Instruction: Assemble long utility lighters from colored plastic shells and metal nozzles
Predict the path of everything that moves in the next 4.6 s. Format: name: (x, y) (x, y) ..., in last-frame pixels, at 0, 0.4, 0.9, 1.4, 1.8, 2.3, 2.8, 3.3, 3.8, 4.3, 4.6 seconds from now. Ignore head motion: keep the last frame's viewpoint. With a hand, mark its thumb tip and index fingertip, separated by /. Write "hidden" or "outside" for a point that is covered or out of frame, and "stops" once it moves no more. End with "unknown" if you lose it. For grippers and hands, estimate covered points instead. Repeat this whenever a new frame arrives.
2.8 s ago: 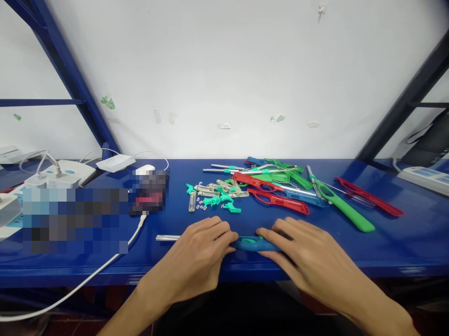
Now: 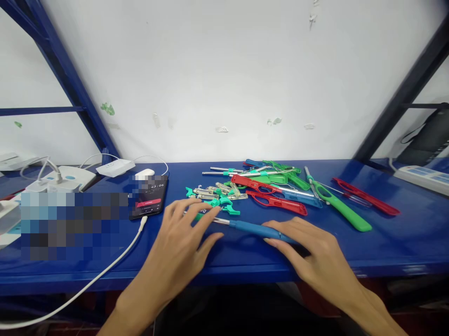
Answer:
blue utility lighter with metal nozzle: (246, 227) (242, 230) (242, 231) (245, 236) (246, 237) (245, 233) (254, 213) (276, 192) (267, 190) (271, 190) (277, 186)
left hand: (215, 228)/(220, 210) (207, 225)/(214, 220) (222, 236)/(233, 220) (223, 238)/(241, 226) (225, 238)/(240, 228) (225, 232)/(238, 224) (230, 210)/(256, 203) (314, 235)/(279, 199) (341, 229)/(287, 206) (331, 225)/(270, 190) (291, 205)/(277, 190)
right hand: (270, 238)/(261, 229) (268, 241)/(261, 233) (269, 243)/(267, 236) (269, 244)/(263, 239) (270, 245)/(262, 238) (282, 228)/(263, 223) (279, 245)/(260, 212) (288, 217)/(276, 193) (287, 220)/(267, 201) (292, 218)/(273, 195) (293, 212)/(279, 192)

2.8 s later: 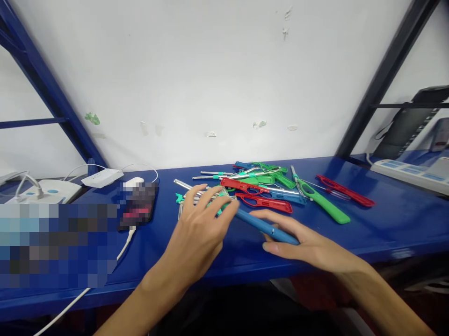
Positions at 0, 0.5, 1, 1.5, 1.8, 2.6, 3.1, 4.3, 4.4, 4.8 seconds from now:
blue utility lighter with metal nozzle: (242, 215) (263, 192) (255, 192) (258, 192) (262, 187) (250, 230) (221, 239) stops
left hand: (217, 214)/(241, 206) (296, 232)/(265, 199) (317, 224)/(272, 206) (309, 221)/(258, 192) (273, 205)/(262, 191) (235, 228)/(248, 233) (209, 233)/(216, 240) (205, 212)/(211, 216) (206, 211)/(211, 216) (201, 207)/(208, 217)
right hand: (265, 244)/(248, 214) (273, 216)/(263, 194) (272, 219)/(256, 202) (275, 217)/(260, 196) (276, 212)/(265, 193) (278, 245)/(249, 230) (284, 201)/(268, 223) (276, 209)/(268, 227) stops

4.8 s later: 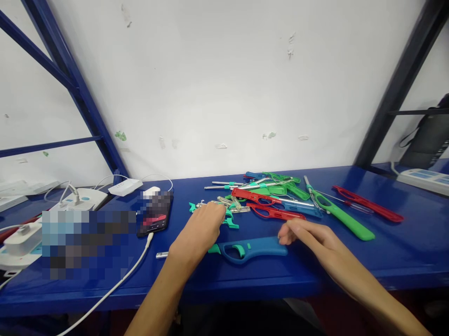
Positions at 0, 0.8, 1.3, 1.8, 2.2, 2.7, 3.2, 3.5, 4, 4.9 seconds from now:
screwdriver with translucent purple and red handle: (349, 204) (349, 204) (349, 204) (349, 204) (350, 202) (364, 185) (316, 227) (313, 226) stops
left hand: (214, 216)/(220, 227) (214, 215)/(219, 223) (213, 217)/(216, 229) (223, 218)/(230, 213) (251, 213)/(252, 221) (250, 188)/(248, 197) (262, 189)/(257, 195) (265, 191)/(261, 197) (266, 187)/(263, 193) (266, 185)/(263, 193)
right hand: (289, 221)/(282, 240) (287, 222)/(280, 241) (287, 223)/(280, 242) (313, 212)/(307, 217) (351, 198)/(343, 198) (360, 186)/(364, 190) (327, 240)/(318, 233) (322, 241)/(314, 232) (321, 240)/(314, 232) (320, 235)/(314, 230)

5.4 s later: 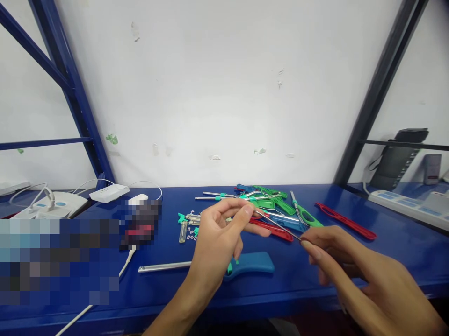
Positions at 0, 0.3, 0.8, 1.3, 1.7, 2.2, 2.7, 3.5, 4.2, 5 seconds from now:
blue utility lighter with metal nozzle: (233, 264) (233, 264) (233, 264) (233, 264) (240, 263) (244, 256) (233, 272) (234, 251) (259, 250) (259, 250)
screwdriver with translucent purple and red handle: (300, 240) (306, 238) (339, 219) (299, 209) (294, 228) (287, 231) (281, 234) (271, 210) (295, 201) (288, 211)
left hand: (258, 203)/(253, 211) (260, 204)/(257, 213) (275, 229)/(273, 241) (267, 234)/(267, 243) (256, 227)/(256, 237) (253, 231)/(253, 244) (252, 230)/(253, 244) (243, 218)/(242, 230) (262, 227)/(265, 230) (266, 239)/(272, 222)
right hand: (309, 250)/(303, 246) (315, 248)/(309, 242) (346, 199)/(352, 212) (293, 198)/(290, 193) (260, 275)/(253, 249) (259, 256)/(250, 254) (252, 294)/(245, 264) (256, 243)/(246, 227) (298, 191)/(289, 201) (284, 203)/(281, 209)

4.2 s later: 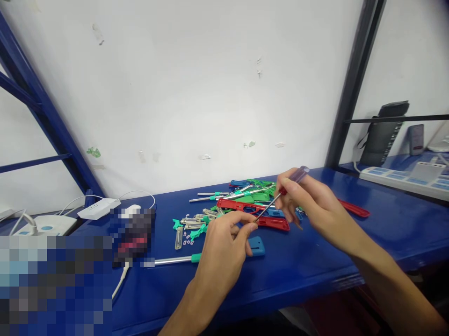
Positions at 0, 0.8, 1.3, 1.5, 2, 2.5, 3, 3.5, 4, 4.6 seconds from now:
blue utility lighter with metal nozzle: (254, 246) (254, 246) (211, 251) (210, 251) (211, 251) (210, 251) (208, 252) stops
screwdriver with translucent purple and red handle: (281, 192) (274, 203) (268, 206) (268, 206) (269, 208) (269, 207) (269, 207) (269, 207) (267, 207) (262, 212)
left hand: (255, 222)/(258, 225) (261, 234)/(265, 215) (252, 238)/(263, 229) (253, 237)/(262, 232) (255, 237)/(261, 231) (255, 238)/(263, 230) (252, 241)/(262, 236) (250, 240)/(262, 239) (253, 243)/(263, 240) (251, 241)/(260, 236)
right hand: (284, 181)/(277, 193) (270, 196)/(269, 202) (263, 207)/(261, 205) (263, 208)/(261, 206) (264, 207)/(262, 204) (265, 208)/(263, 204) (264, 208)/(263, 204) (264, 207)/(262, 204) (261, 207)/(260, 204) (257, 210)/(255, 206)

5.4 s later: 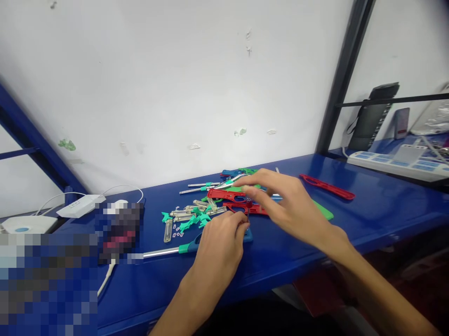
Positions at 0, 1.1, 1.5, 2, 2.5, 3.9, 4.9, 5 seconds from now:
screwdriver with translucent purple and red handle: (248, 204) (248, 204) (247, 202) (247, 204) (254, 206) (245, 202) (253, 196) (252, 197)
right hand: (244, 191)/(235, 190) (249, 190)/(244, 193) (247, 192)/(239, 194) (247, 194)/(238, 194) (247, 195)/(237, 189) (245, 191)/(235, 187) (241, 195)/(247, 193) (244, 192)/(243, 194)

